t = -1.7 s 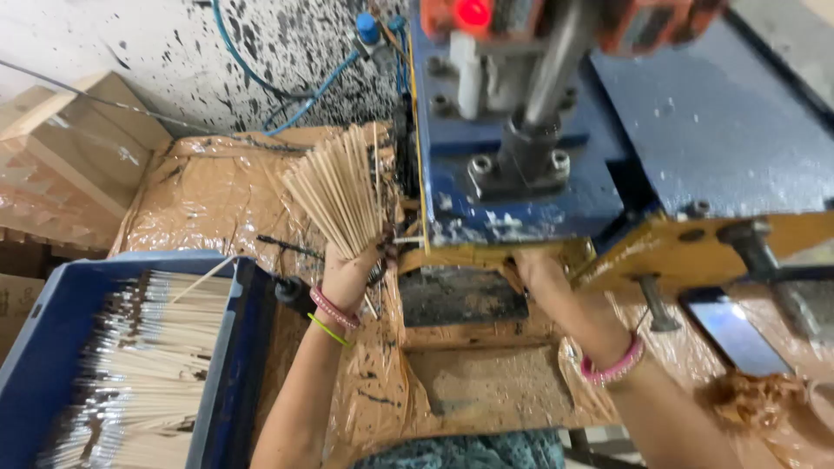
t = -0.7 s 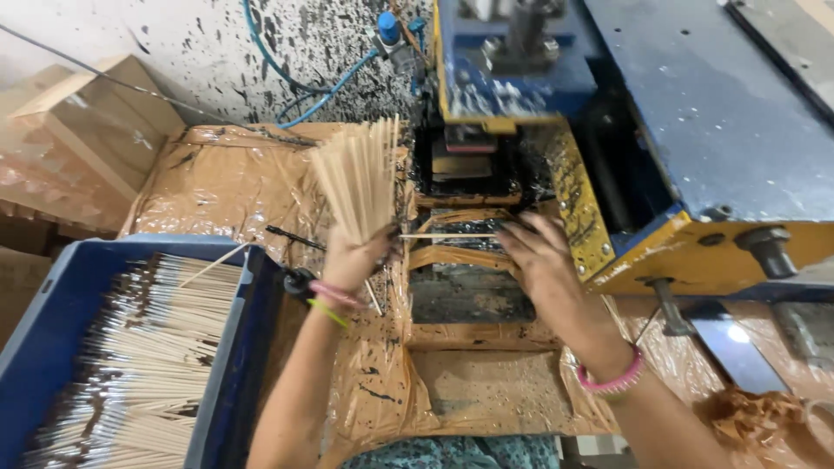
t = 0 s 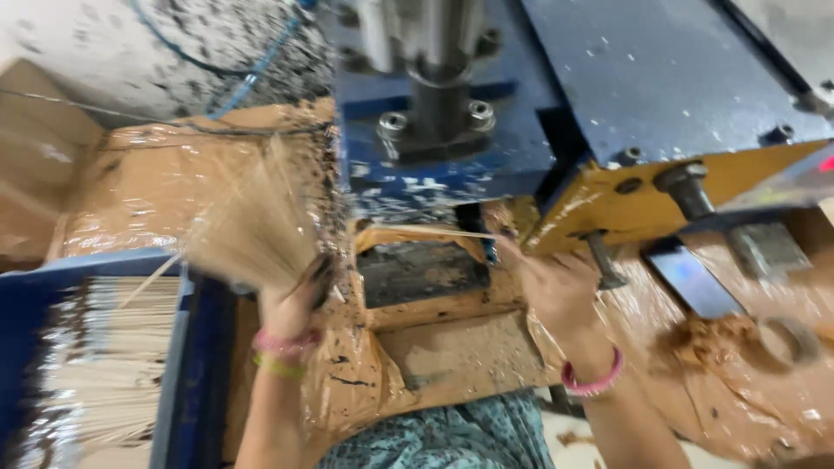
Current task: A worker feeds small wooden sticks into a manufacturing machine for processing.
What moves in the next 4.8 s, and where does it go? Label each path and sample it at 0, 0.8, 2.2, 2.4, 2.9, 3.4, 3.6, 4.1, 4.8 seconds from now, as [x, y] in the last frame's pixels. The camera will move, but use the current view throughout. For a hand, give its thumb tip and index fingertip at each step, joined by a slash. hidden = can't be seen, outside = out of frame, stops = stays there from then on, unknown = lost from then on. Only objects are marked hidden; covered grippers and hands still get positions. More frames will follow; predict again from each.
bundle of wooden sticks: [261, 228] [277, 161] [268, 193] [250, 171] [276, 170] [283, 318] [389, 291] [283, 159] [240, 311]
thin wooden stick: hidden hidden [400, 233] [377, 206] [363, 208] hidden hidden hidden hidden
thin wooden stick: hidden hidden hidden hidden hidden [376, 280] [441, 304] [394, 195] hidden
left hand: [311, 272]/[313, 254] [321, 211]/[320, 190] [316, 243]/[319, 220] [305, 213]/[300, 192] [327, 212]/[331, 201] [324, 331]/[327, 317] [373, 344]/[371, 298] [332, 204]/[334, 195] [290, 336]/[290, 316]
right hand: [522, 254]/[513, 240] [467, 205]/[432, 189] [476, 243]/[455, 225] [457, 207]/[427, 191] [478, 219]/[466, 211] [554, 308]/[557, 276] [485, 298]/[476, 281] [471, 210]/[444, 179] [586, 297]/[589, 266]

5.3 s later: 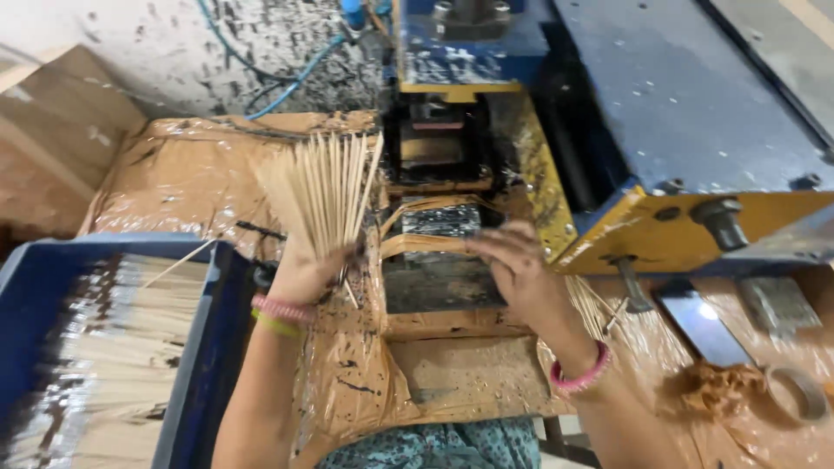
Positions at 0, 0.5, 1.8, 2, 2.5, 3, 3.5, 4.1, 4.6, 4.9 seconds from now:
bundle of wooden sticks: [323, 198] [340, 184] [337, 183] [337, 191] [290, 361] [331, 269] [320, 189] [271, 314] [290, 189] [316, 174]
thin wooden stick: [424, 248] [405, 231] hidden hidden hidden hidden hidden hidden hidden hidden
thin wooden stick: hidden hidden hidden hidden hidden [437, 300] [427, 232] hidden hidden hidden
thin wooden stick: hidden hidden hidden hidden hidden hidden hidden hidden [400, 240] [416, 218]
left hand: [352, 246]/[353, 232] [371, 231]/[376, 217] [369, 229]/[374, 216] [368, 233]/[372, 222] [316, 392]/[316, 365] [356, 309]/[358, 273] [362, 232]/[366, 223] [321, 338]/[325, 322] [331, 237]/[328, 220] [359, 220]/[362, 208]
right hand: [485, 258]/[470, 240] [498, 250]/[485, 230] [500, 240]/[476, 219] [495, 254]/[483, 234] [589, 323]/[588, 304] [493, 295]/[484, 281] [498, 254]/[480, 221] [588, 348]/[591, 321] [477, 237]/[449, 234] [490, 240]/[469, 207]

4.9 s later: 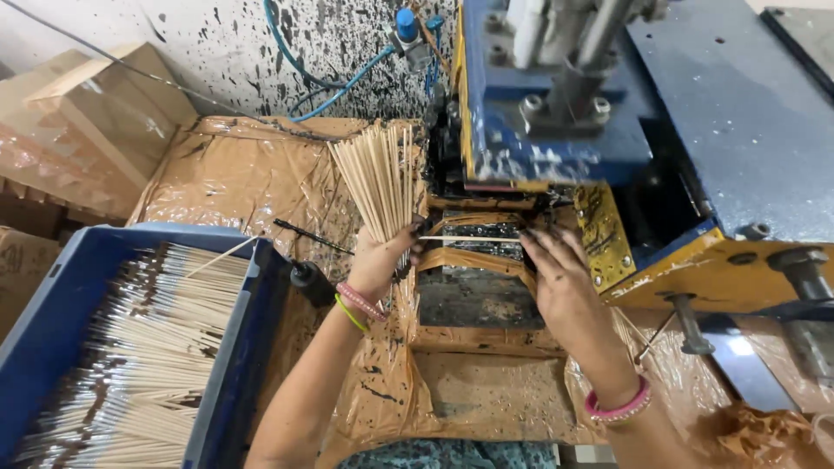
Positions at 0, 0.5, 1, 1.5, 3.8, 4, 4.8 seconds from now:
bundle of wooden sticks: [377, 186] [359, 234] [430, 320] [388, 196] [322, 352] [397, 341] [372, 199]
thin wooden stick: [469, 238] [498, 274] hidden hidden hidden hidden hidden
thin wooden stick: hidden hidden [496, 347] [479, 247] hidden hidden hidden
thin wooden stick: hidden hidden hidden hidden hidden [449, 342] [457, 251]
left hand: [412, 235]/[415, 223] [393, 277]/[394, 264] [419, 361]/[438, 309] [420, 241]/[426, 233] [344, 391]/[339, 360] [384, 388]/[387, 374] [404, 244]/[409, 235]
right hand: [543, 269]/[525, 233] [572, 312]/[563, 287] [540, 351]/[533, 334] [551, 271]/[528, 244] unknown

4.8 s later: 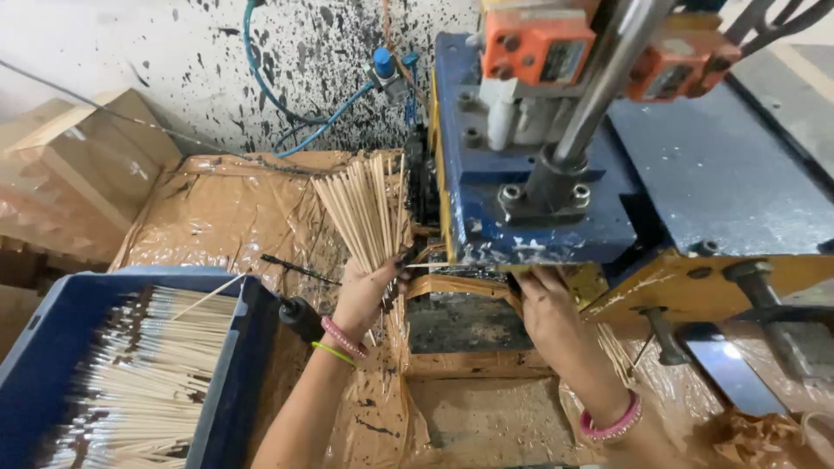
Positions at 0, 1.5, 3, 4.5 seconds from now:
right hand: [518, 291]/[515, 274] [523, 295]/[504, 261] [522, 298]/[503, 265] [525, 286]/[501, 258]

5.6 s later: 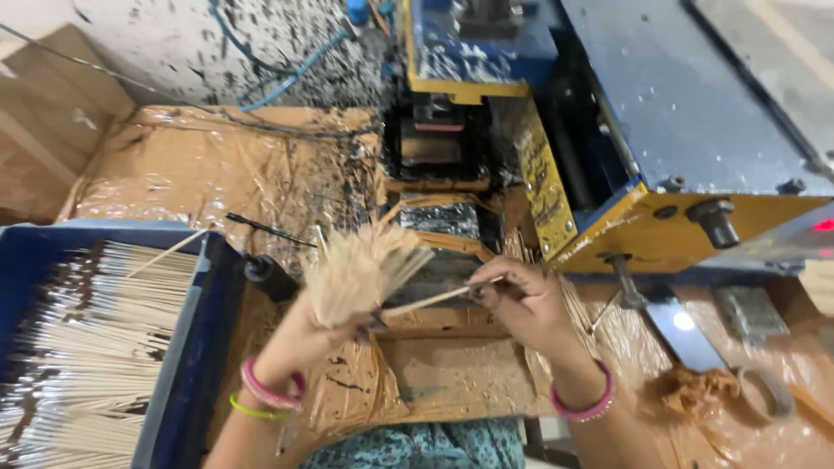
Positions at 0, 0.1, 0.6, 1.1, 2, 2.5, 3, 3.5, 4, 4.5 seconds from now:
bundle of wooden sticks: [358, 276] [303, 210] [332, 171] [256, 290] [325, 157] [287, 227] [358, 200] [321, 160] [251, 257] [321, 224]
thin wooden stick: [437, 298] [413, 255] [397, 221] hidden hidden hidden hidden hidden hidden hidden
thin wooden stick: hidden hidden hidden hidden hidden hidden [432, 256] [424, 212] hidden hidden
left hand: [368, 325]/[378, 294] [338, 260]/[342, 233] [361, 215]/[369, 207] [308, 320]/[313, 307] [365, 212]/[369, 200] [324, 264]/[322, 242] [367, 252]/[374, 236] [358, 205]/[365, 195] [309, 280]/[312, 274] [350, 268]/[352, 245]
right hand: [478, 292]/[473, 280] [470, 261]/[457, 249] [490, 246]/[476, 221] [570, 316]/[569, 295] [488, 250]/[476, 216] unknown

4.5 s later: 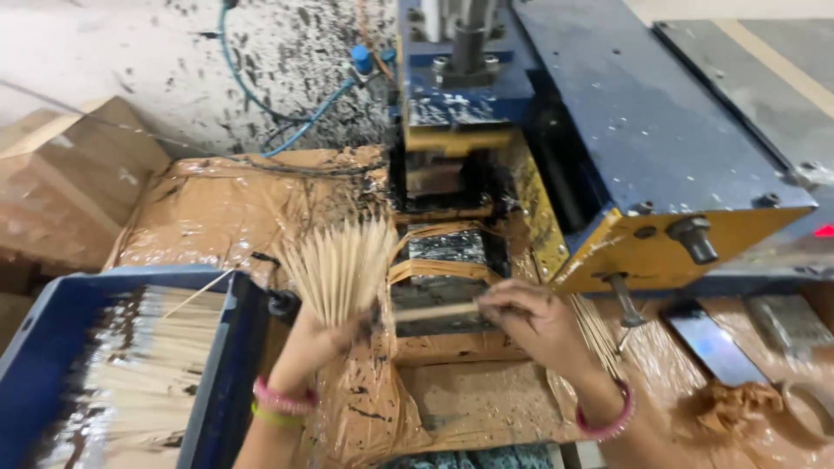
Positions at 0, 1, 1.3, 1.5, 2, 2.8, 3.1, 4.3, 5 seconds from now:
bundle of wooden sticks: [339, 274] [326, 350] [365, 385] [370, 337] [343, 213] [346, 323] [332, 266] [315, 323] [331, 207]
thin wooden stick: [437, 311] [510, 286] hidden hidden hidden hidden hidden hidden hidden
thin wooden stick: hidden hidden [424, 362] [445, 338] [429, 250] hidden hidden hidden hidden
left hand: [368, 314]/[369, 291] [339, 372]/[339, 355] [366, 398]/[378, 393] [369, 349]/[391, 348] [377, 250]/[380, 246] [367, 357]/[374, 352] [365, 305]/[367, 292] [352, 357]/[361, 353] [366, 247]/[368, 244]
right hand: [497, 314]/[480, 304] [552, 318]/[548, 297] [525, 373]/[519, 332] [497, 337]/[489, 322] [494, 267]/[474, 240] [573, 341]/[581, 317] [492, 299]/[480, 286] [586, 369]/[584, 337] [482, 262]/[460, 239]

